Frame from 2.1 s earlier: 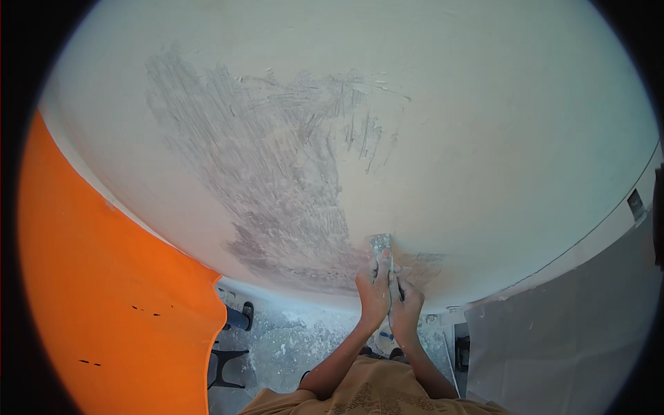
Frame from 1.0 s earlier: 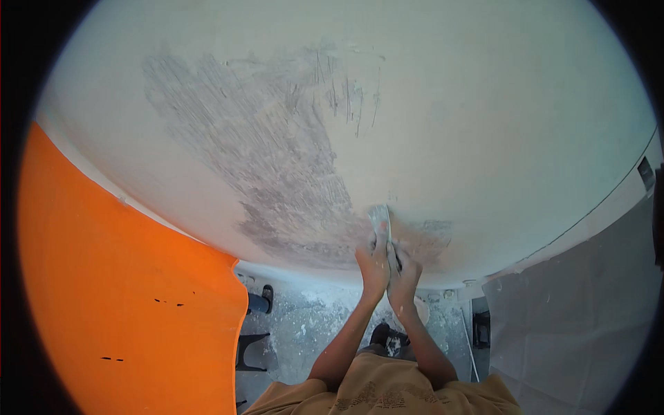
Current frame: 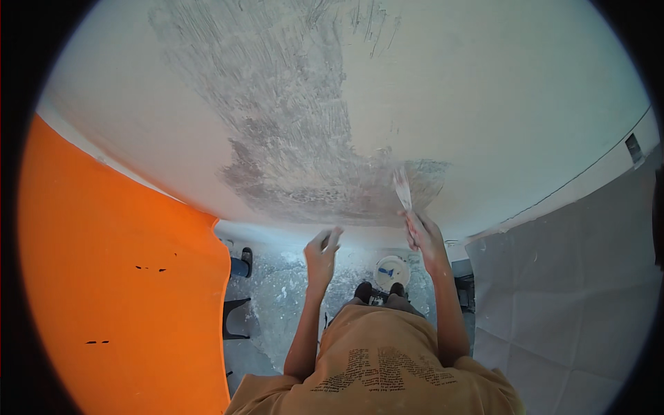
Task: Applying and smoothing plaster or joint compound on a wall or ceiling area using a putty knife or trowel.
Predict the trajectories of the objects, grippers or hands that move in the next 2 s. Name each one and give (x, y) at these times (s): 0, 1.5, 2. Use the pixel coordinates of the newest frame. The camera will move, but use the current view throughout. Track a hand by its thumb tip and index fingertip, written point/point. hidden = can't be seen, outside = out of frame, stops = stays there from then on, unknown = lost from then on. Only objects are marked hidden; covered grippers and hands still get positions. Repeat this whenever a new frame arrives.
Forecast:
plaster-covered putty knife: (406, 203) (512, 113) outside
right hand: (412, 212)/(400, 219) (519, 68)/(516, 57) outside

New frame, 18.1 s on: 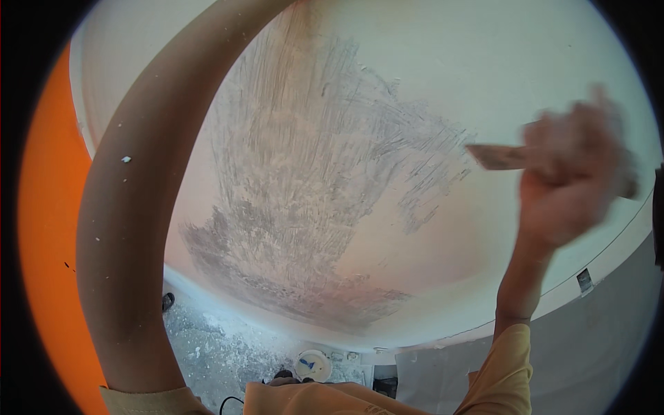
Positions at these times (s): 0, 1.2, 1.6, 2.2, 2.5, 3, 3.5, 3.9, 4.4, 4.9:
plaster-covered putty knife: (529, 159) (474, 180) (488, 169) (478, 194) (434, 322) outside (352, 349) (357, 308) (363, 307) (354, 310)
right hand: (562, 86)/(564, 149) (537, 105)/(537, 160) (519, 95)/(514, 141) (519, 140)/(522, 188) (449, 304)/(439, 319) (377, 403)/(365, 410) (363, 360)/(352, 358) (356, 320)/(348, 322) (364, 312)/(358, 312) (357, 320)/(352, 318)

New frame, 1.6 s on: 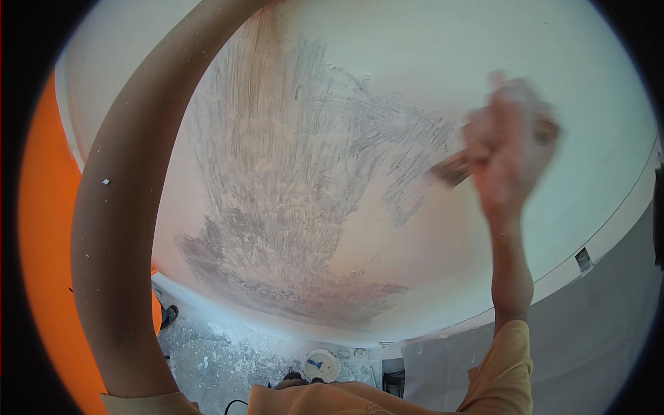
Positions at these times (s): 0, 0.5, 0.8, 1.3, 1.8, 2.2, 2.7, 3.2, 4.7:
plaster-covered putty knife: (477, 158) (470, 184) (436, 315) (376, 412) (357, 345) (359, 304) (365, 303) (357, 306) (359, 306)
right hand: (504, 80)/(502, 128) (508, 126)/(515, 175) (450, 295)/(441, 311) (386, 398)/(374, 405) (369, 356)/(358, 355) (359, 316)/(352, 318) (366, 308)/(361, 308) (360, 316)/(355, 314) (359, 313)/(356, 309)

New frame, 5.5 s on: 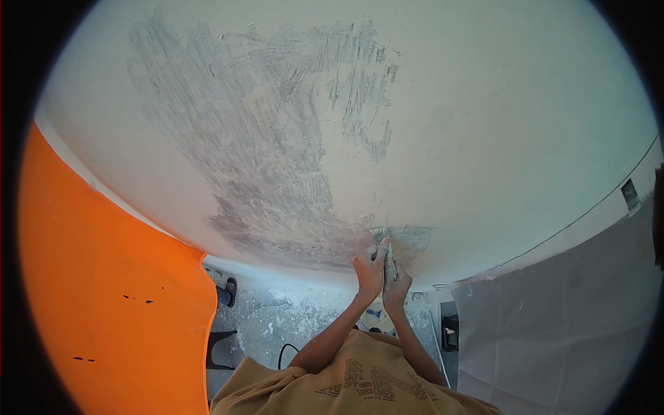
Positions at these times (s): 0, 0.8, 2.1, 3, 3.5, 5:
plaster-covered putty knife: (385, 251) (385, 249) (387, 224) (393, 211) (384, 239) (383, 247)
left hand: (383, 241)/(381, 260) (383, 238)/(382, 258) (389, 213)/(383, 234) (389, 200)/(385, 227) (383, 221)/(380, 243) (382, 237)/(379, 258)
right hand: (387, 260)/(384, 260) (387, 260)/(384, 258) (390, 234)/(385, 235) (392, 229)/(387, 229) (386, 245)/(382, 248) (382, 259)/(378, 264)

